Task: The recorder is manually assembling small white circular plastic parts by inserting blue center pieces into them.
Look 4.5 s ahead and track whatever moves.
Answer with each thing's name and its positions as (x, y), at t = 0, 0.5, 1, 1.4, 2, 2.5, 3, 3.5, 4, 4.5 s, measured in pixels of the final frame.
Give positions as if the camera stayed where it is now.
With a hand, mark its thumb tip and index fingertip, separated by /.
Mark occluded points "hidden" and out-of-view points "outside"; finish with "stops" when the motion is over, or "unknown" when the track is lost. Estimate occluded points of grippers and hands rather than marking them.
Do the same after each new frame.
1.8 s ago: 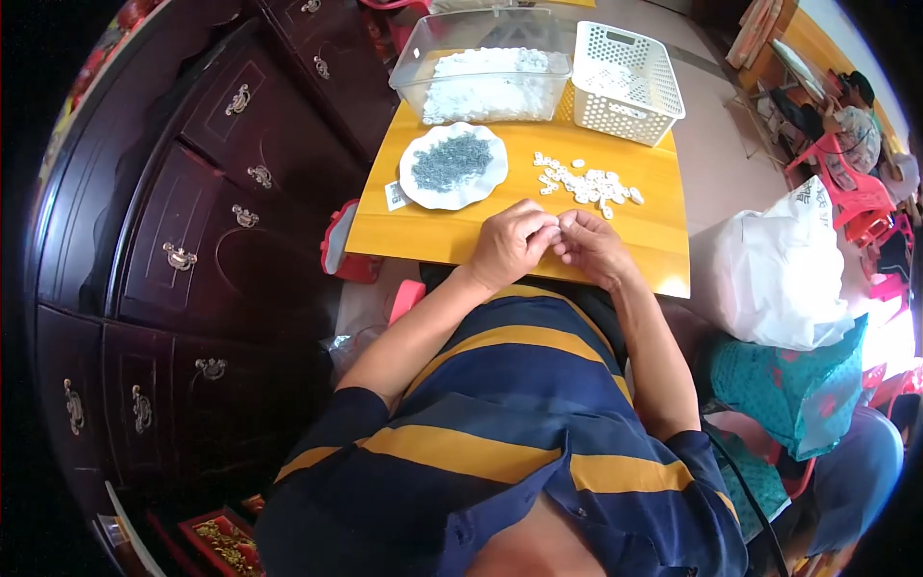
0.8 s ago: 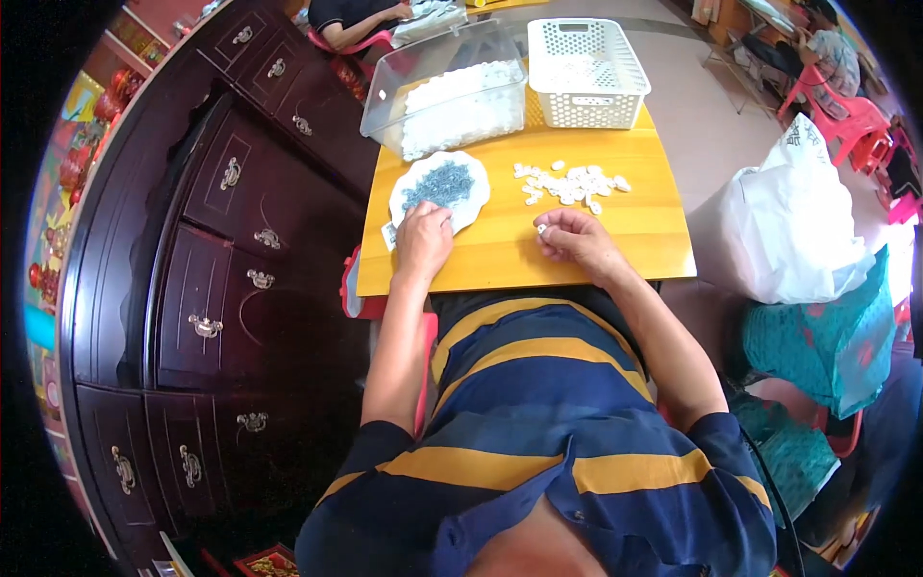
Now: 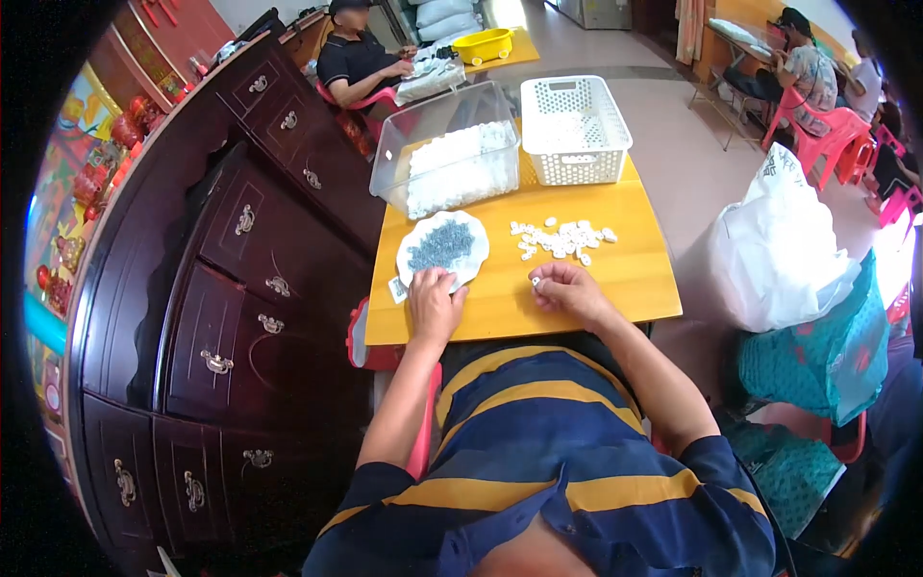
white round plastic part: (535, 281) (538, 280) (539, 278) (540, 280) (539, 279) (543, 279) (533, 287) (522, 297) stops
left hand: (463, 291)/(456, 279) (464, 291)/(459, 272) (464, 291)/(453, 279) (462, 290)/(454, 280) (462, 291)/(460, 280) (462, 290)/(462, 283) (493, 287)/(490, 272) (512, 298)/(504, 274) (511, 298)/(508, 293) (503, 291)/(502, 293)
right hand: (538, 285)/(533, 280) (540, 283)/(534, 281) (543, 282)/(537, 279) (543, 283)/(538, 278) (542, 282)/(537, 277) (542, 277)/(538, 278) (531, 286)/(527, 290) (525, 295)/(522, 306) (525, 294)/(525, 301) (527, 289)/(523, 295)

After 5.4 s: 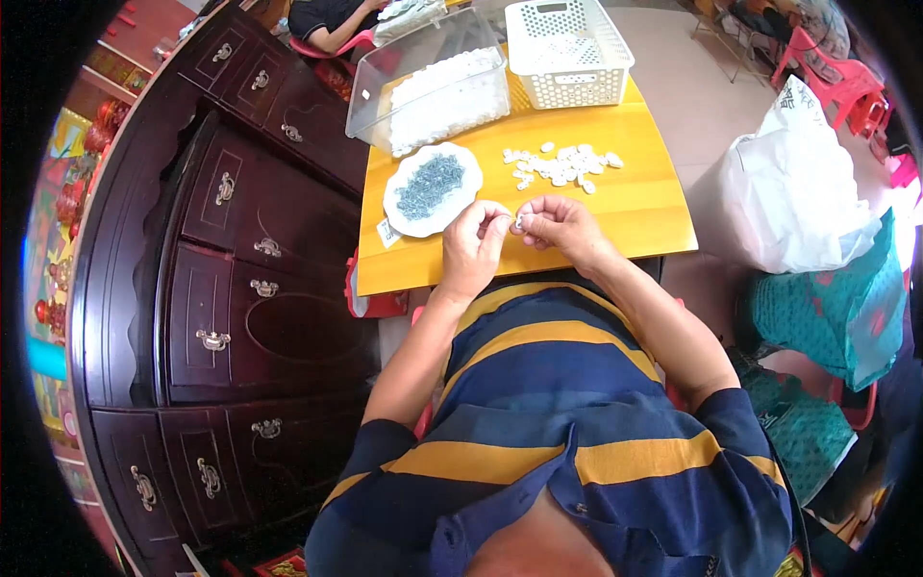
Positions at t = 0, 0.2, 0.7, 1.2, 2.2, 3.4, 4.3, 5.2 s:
white round plastic part: (518, 222) (518, 222) (518, 221) (518, 222) (626, 141) (555, 187) (552, 190) (543, 202)
white round plastic cover: hidden hidden hidden hidden (590, 185) (529, 184) (518, 188) (527, 196)
left hand: (504, 218)/(504, 220) (507, 219)/(505, 221) (507, 218)/(506, 221) (507, 219)/(506, 222) (591, 189)/(592, 180) (532, 189)/(534, 175) (517, 195)/(519, 184) (530, 208)/(528, 186)
right hand: (523, 216)/(520, 220) (522, 218)/(519, 220) (524, 215)/(521, 217) (523, 217)/(520, 218) (634, 141)/(630, 138) (561, 182)/(557, 184) (558, 187)/(554, 188) (549, 197)/(544, 197)

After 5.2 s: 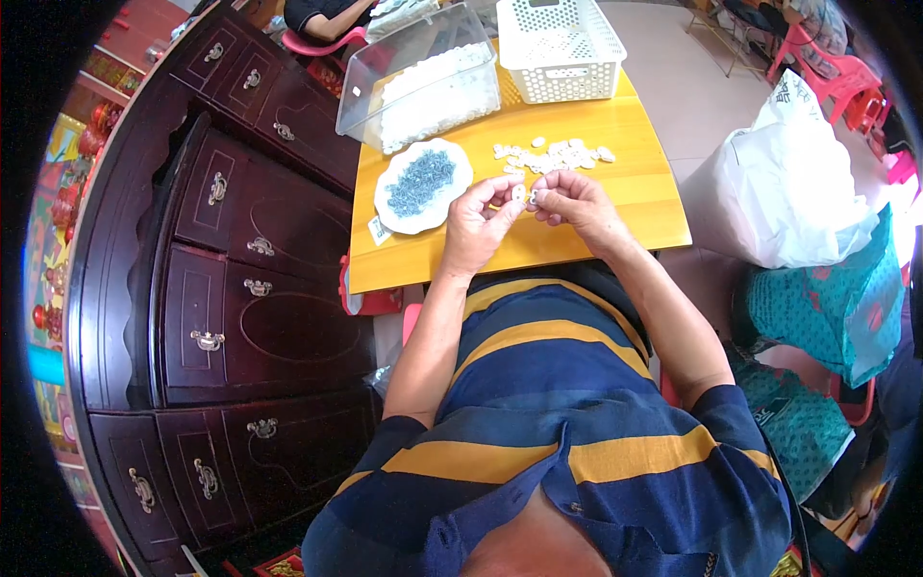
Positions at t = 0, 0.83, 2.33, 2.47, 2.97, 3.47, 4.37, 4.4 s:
left hand: (520, 203)/(519, 182) (522, 206)/(524, 184) (534, 212)/(528, 182) (530, 210)/(526, 185) (531, 210)/(527, 189) (532, 211)/(528, 200) stops

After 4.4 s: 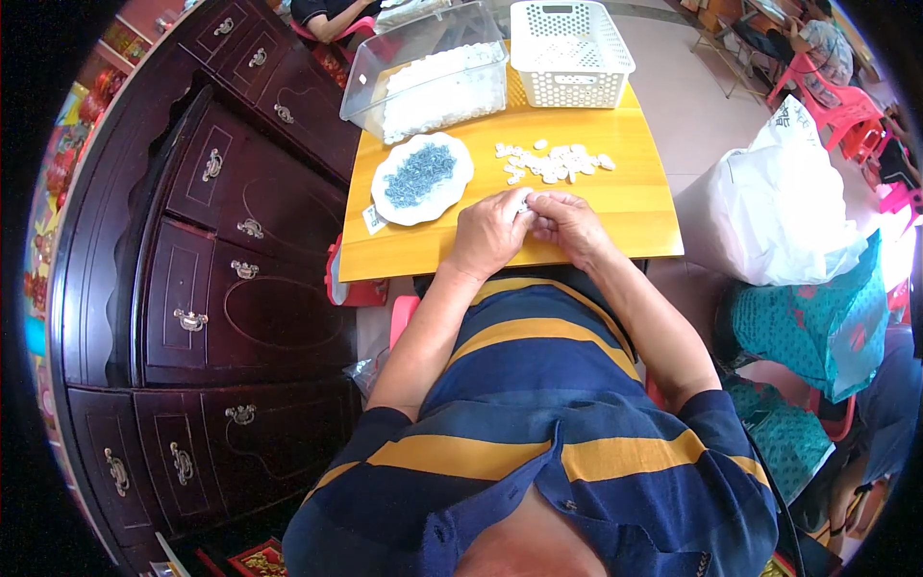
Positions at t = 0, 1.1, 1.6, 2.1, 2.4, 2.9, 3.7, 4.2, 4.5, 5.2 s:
white round plastic part: (524, 206) (521, 203) (564, 188) (603, 175) (625, 168) stops
white round plastic cover: (522, 205) (520, 202) (563, 187) (603, 174) (625, 168) stops
left hand: (536, 211)/(530, 200) (530, 209)/(530, 197) (500, 199)/(497, 183) (447, 183)/(445, 177) (444, 187)/(441, 187) (443, 190)/(442, 188) (444, 190)/(445, 193) (444, 184)/(444, 184) (447, 195)/(442, 195) (481, 234)/(477, 237)
right hand: (533, 196)/(529, 204) (532, 197)/(528, 208) (619, 185)/(628, 184) (587, 168)/(586, 161) (542, 175)/(542, 172) (512, 186)/(517, 183) (516, 186)/(524, 183) (520, 184)/(528, 178) (549, 214)/(546, 206) (559, 224)/(556, 215)

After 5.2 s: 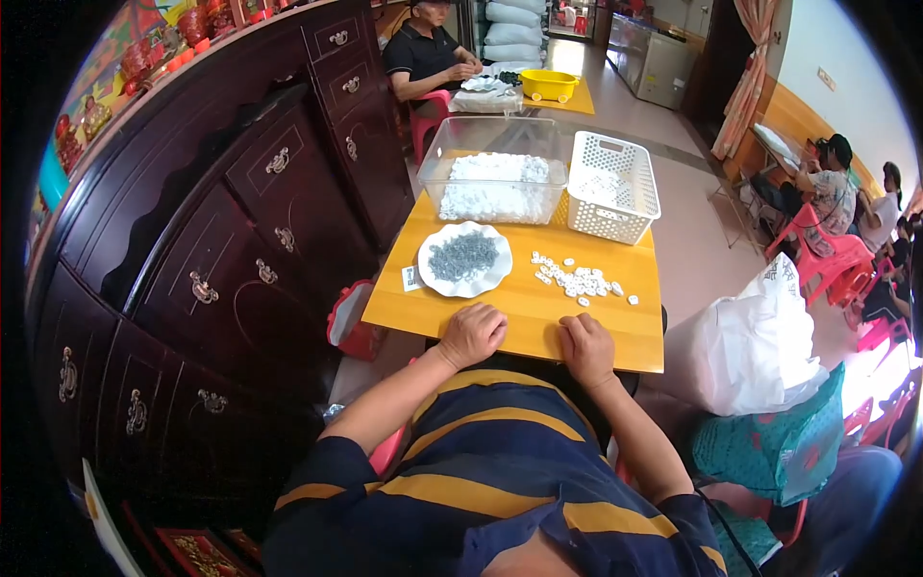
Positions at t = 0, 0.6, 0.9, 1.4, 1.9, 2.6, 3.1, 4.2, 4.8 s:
left hand: (503, 324)/(499, 325) (504, 316)/(500, 316) (501, 314)/(497, 314) (502, 312)/(498, 313) (500, 319)/(500, 316) (490, 334)/(490, 332) (536, 330)/(536, 327) (548, 326)/(546, 321) (550, 324)/(551, 320)
right hand: (568, 333)/(568, 325) (568, 322)/(571, 318) (564, 321)/(566, 318) (567, 319)/(568, 318) (696, 279)/(700, 282) (826, 282)/(833, 260) (823, 227)/(814, 216) (568, 323)/(569, 327) (564, 322)/(560, 322)

